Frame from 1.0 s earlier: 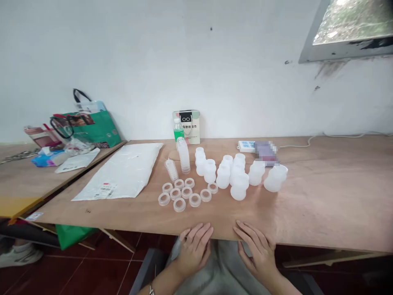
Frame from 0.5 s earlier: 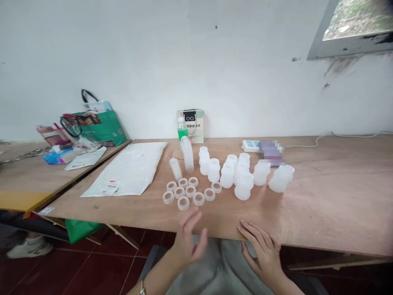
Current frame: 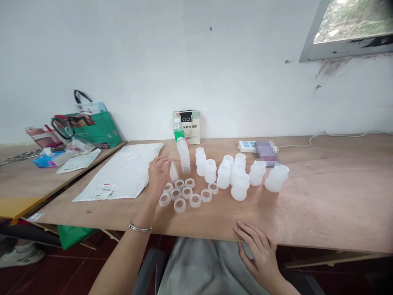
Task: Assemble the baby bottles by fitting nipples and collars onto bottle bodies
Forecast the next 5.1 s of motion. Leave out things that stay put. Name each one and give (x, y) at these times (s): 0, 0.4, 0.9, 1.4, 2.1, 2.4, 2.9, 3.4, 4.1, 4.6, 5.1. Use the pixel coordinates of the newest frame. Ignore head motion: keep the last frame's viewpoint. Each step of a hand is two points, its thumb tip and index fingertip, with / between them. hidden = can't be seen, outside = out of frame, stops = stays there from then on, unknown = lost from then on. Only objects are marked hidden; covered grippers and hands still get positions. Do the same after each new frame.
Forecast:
clear silicone nipple: (170, 164) (205, 149) (218, 163) (215, 174) (207, 173) (208, 176) (207, 175) (206, 174) (205, 182) stops
translucent screw collar: (206, 195) (206, 195) (206, 195) (207, 197) (205, 174) (206, 175) (206, 175) (206, 174) (206, 182) stops
left hand: (170, 160)/(172, 160) (199, 146)/(205, 143) (207, 165)/(208, 174) (210, 203)/(208, 198) (202, 171)/(203, 168) (203, 176)/(204, 170) (202, 177)/(204, 176) (204, 176)/(207, 172) (203, 177)/(201, 178) (203, 177)/(207, 176) (203, 178)/(205, 179)
right hand: (245, 243)/(236, 233) (224, 170)/(220, 161) (215, 167)/(221, 155) (214, 180)/(214, 168) (207, 179)/(209, 171) (205, 182)/(205, 173) (208, 181)/(205, 167) (207, 181)/(206, 165) (201, 186)/(202, 176) stops

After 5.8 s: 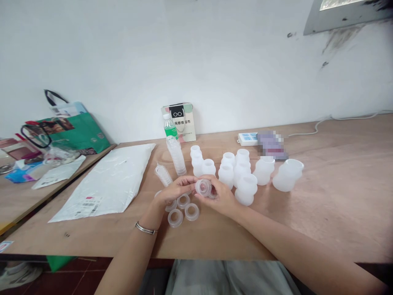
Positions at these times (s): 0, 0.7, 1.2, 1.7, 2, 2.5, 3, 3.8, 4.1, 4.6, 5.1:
clear silicone nipple: (203, 188) (204, 185) (204, 191) (205, 186) (204, 190) (201, 195) (202, 198) hidden hidden (201, 200) (201, 200)
translucent screw collar: (203, 188) (202, 185) (204, 191) (204, 185) (203, 190) (201, 197) (202, 200) hidden hidden (202, 202) (202, 202)
clear silicone nipple: (160, 170) (160, 170) (160, 170) (160, 170) (160, 170) (160, 170) (160, 170) (163, 167) (152, 169) (200, 179) (200, 179)
translucent screw collar: (192, 211) (192, 211) (192, 211) (192, 211) (192, 211) (192, 211) (192, 211) (190, 209) (193, 194) (202, 181) (200, 179)
left hand: (199, 186)/(203, 187) (198, 184)/(193, 188) (197, 186)/(194, 189) (196, 188)/(190, 191) (196, 189)/(190, 191) (198, 187)/(192, 189) (160, 167)/(168, 166) (165, 162)/(169, 162) (149, 169)/(153, 156) (201, 186)/(202, 164) (204, 189)/(203, 167)
right hand: (197, 195)/(198, 182) (195, 192)/(200, 179) (197, 200)/(200, 184) (197, 194)/(202, 179) (197, 199)/(201, 181) (197, 202)/(201, 194) (199, 205)/(197, 195) (191, 216)/(193, 214) (196, 202)/(195, 200) (203, 191)/(201, 188) (202, 186)/(200, 180)

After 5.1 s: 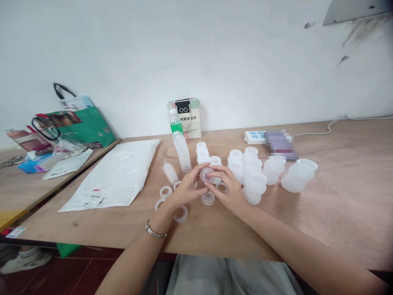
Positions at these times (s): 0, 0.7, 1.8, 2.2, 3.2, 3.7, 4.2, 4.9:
clear silicone nipple: (207, 175) (211, 180) (212, 180) (213, 181) (215, 216) stops
translucent screw collar: (208, 176) (211, 180) (212, 181) (212, 182) (215, 218) stops
translucent screw collar: (221, 189) (221, 189) (221, 189) (221, 189) (221, 189) (219, 188) (215, 187) (219, 172)
left hand: (210, 186)/(210, 164) (216, 192)/(215, 175) (217, 192)/(218, 174) (219, 193)/(217, 176) (159, 166)/(168, 161) (175, 159)/(170, 153) (171, 158)/(173, 159) (179, 161)/(181, 154)
right hand: (209, 183)/(207, 177) (218, 179)/(214, 184) (222, 174)/(221, 185) (223, 176)/(220, 184) (216, 210)/(221, 216) (218, 190)/(219, 191) (218, 191)/(215, 188) (219, 180)/(222, 170)

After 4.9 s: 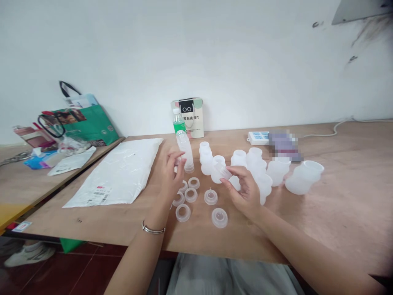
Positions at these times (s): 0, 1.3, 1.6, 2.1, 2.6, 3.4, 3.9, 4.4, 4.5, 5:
clear silicone nipple: (178, 164) (210, 176) (211, 177) (214, 184) (214, 183) (214, 182) (215, 183) (217, 181) (221, 186) (218, 199)
translucent screw collar: (223, 172) (212, 176) (212, 178) (214, 185) (213, 184) (214, 183) (214, 184) (217, 184) (221, 188) (218, 202)
left hand: (183, 160)/(185, 153) (212, 187)/(208, 175) (212, 189)/(209, 170) (216, 195)/(215, 179) (216, 195)/(213, 180) (217, 195)/(213, 178) (217, 196)/(215, 180) (177, 161)/(187, 163) (174, 162)/(184, 164) (168, 158)/(178, 161)
right hand: (223, 180)/(227, 169) (219, 183)/(221, 176) (216, 179)/(216, 175) (221, 178)/(219, 182) (225, 183)/(219, 189) (228, 183)/(223, 189) (225, 178)/(224, 182) (222, 180)/(217, 179) (224, 181)/(219, 183) (220, 193)/(217, 195)

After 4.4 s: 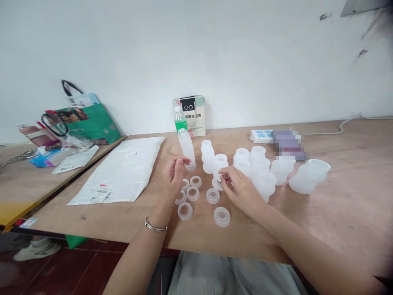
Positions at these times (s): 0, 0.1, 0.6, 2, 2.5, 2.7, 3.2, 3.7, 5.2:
clear silicone nipple: (219, 180) (223, 185) (220, 198) stops
translucent screw collar: (219, 183) (223, 187) (220, 201) stops
clear silicone nipple: (175, 169) (175, 169) (175, 169) (190, 172) (214, 182) (220, 177) (220, 176) (216, 175) (216, 174)
translucent screw collar: (196, 182) (196, 182) (196, 182) (196, 182) (196, 182) (196, 182) (191, 164) (211, 174) (215, 175)
left hand: (178, 160)/(188, 162) (175, 161)/(186, 163) (169, 157)/(180, 160) (185, 167)/(194, 152) (198, 169)/(210, 157) (201, 172)/(202, 168) (194, 164)/(194, 156) (212, 182)/(211, 165) (213, 185)/(212, 175)
right hand: (224, 178)/(219, 178) (226, 180)/(221, 181) (222, 192)/(218, 194) (211, 193)/(209, 181) (214, 190)/(213, 183) (220, 184)/(219, 177) (220, 183)/(219, 177) (217, 183)/(219, 172) (219, 181)/(215, 177)

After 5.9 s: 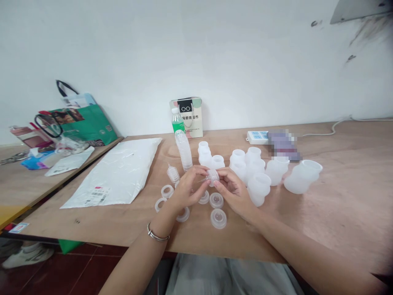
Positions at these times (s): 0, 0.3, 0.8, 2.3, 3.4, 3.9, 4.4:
clear silicone nipple: (213, 176) (213, 176) (213, 176) (213, 173) (213, 175) (211, 175) (203, 175)
translucent screw collar: (212, 177) (212, 177) (212, 177) (213, 175) (211, 176) (210, 175) (203, 175)
left hand: (207, 183)/(208, 176) (208, 183)/(209, 177) (208, 182)/(209, 177) (207, 182)/(206, 186) (203, 176)/(201, 180) (202, 174)/(200, 179) (197, 170)/(197, 171)
right hand: (216, 182)/(211, 179) (215, 182)/(211, 179) (215, 182)/(211, 179) (216, 179)/(217, 166) (213, 183)/(211, 169) (213, 184)/(215, 170) (208, 188)/(210, 174)

